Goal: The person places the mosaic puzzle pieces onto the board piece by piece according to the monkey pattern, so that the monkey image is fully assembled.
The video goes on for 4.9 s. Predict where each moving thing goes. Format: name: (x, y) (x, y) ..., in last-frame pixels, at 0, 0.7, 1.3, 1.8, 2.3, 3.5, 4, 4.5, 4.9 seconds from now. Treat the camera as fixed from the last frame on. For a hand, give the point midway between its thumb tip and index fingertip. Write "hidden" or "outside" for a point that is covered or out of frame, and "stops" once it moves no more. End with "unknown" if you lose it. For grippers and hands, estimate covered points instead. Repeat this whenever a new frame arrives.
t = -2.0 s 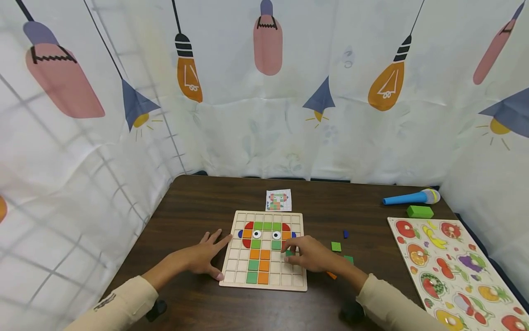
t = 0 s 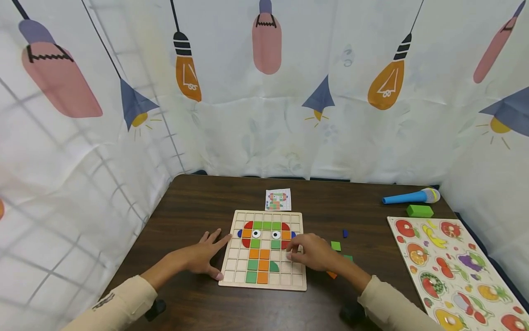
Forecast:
light green square tile: (336, 246) (336, 246) (337, 246) (327, 241) (299, 247) (244, 265) stops
right hand: (280, 258) (328, 248) (327, 249) (316, 244) (287, 252) (234, 269) stops

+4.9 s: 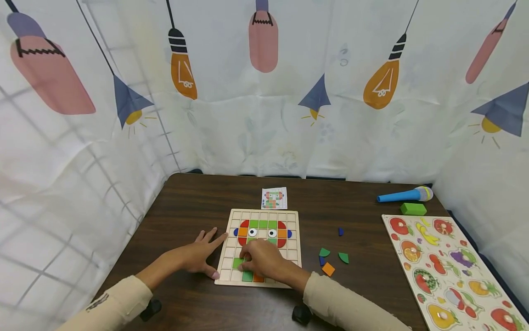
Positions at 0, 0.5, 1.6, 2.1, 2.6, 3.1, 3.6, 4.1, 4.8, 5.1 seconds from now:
green quarter-circle tile: (343, 257) (343, 257) (343, 257) (343, 256) (344, 255) (332, 248) (304, 245) (260, 248) (241, 254) (240, 253)
right hand: (229, 267) (243, 262) (330, 254) (334, 259) (333, 259) (319, 252) (291, 251) (249, 252) (231, 258) (232, 256)

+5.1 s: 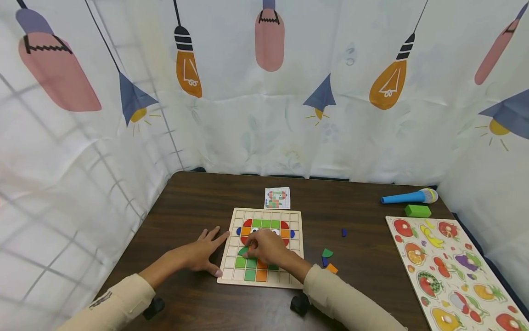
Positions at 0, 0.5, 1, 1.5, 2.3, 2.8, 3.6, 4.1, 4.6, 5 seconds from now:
orange square tile: (332, 268) (332, 268) (332, 268) (332, 268) (332, 268) (331, 270) (332, 272) (333, 270) (299, 264) (262, 268)
right hand: (234, 255) (233, 255) (234, 255) (239, 251) (308, 257) (323, 274) (320, 278) (318, 277) (283, 271) (251, 271)

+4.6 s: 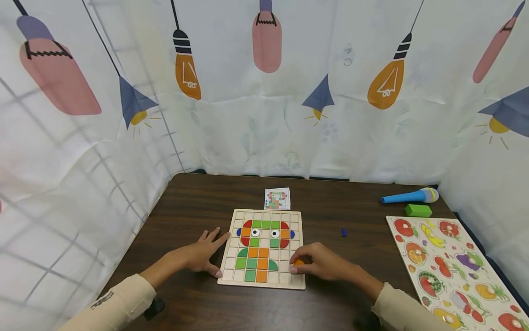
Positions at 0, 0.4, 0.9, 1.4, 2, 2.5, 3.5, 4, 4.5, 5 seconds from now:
orange square tile: (298, 264) (262, 269) (242, 272) (239, 274) stops
right hand: (283, 272) (251, 272) (230, 278) (229, 282) (230, 281) (236, 275) (321, 253) (322, 259) (323, 262) (309, 260)

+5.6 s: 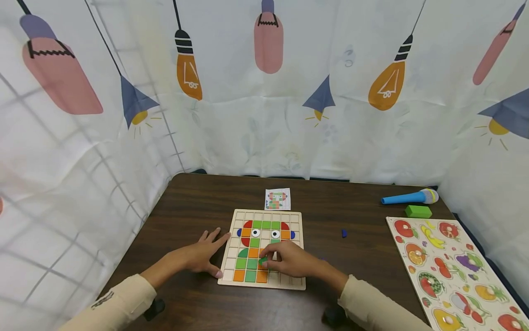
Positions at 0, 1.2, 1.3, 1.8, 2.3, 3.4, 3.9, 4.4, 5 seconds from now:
green quarter-circle tile: (264, 261) (228, 275) stops
blue semicircle tile: (324, 262) (324, 262) (324, 262) (324, 262) (324, 262) (323, 261) (321, 260) (289, 252) (236, 256)
right hand: (253, 266) (222, 281) (221, 281) (221, 280) (225, 276) (314, 265) (312, 265) (277, 259) (225, 263)

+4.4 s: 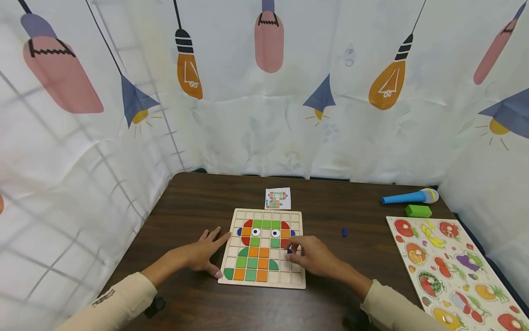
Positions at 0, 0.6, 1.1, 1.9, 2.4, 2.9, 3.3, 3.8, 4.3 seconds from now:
blue semicircle tile: (289, 251) (236, 255) (233, 257) (230, 262) stops
right hand: (277, 258) (225, 262) (220, 264) (222, 264) (220, 267) (223, 265) (220, 263) (250, 244) (327, 228)

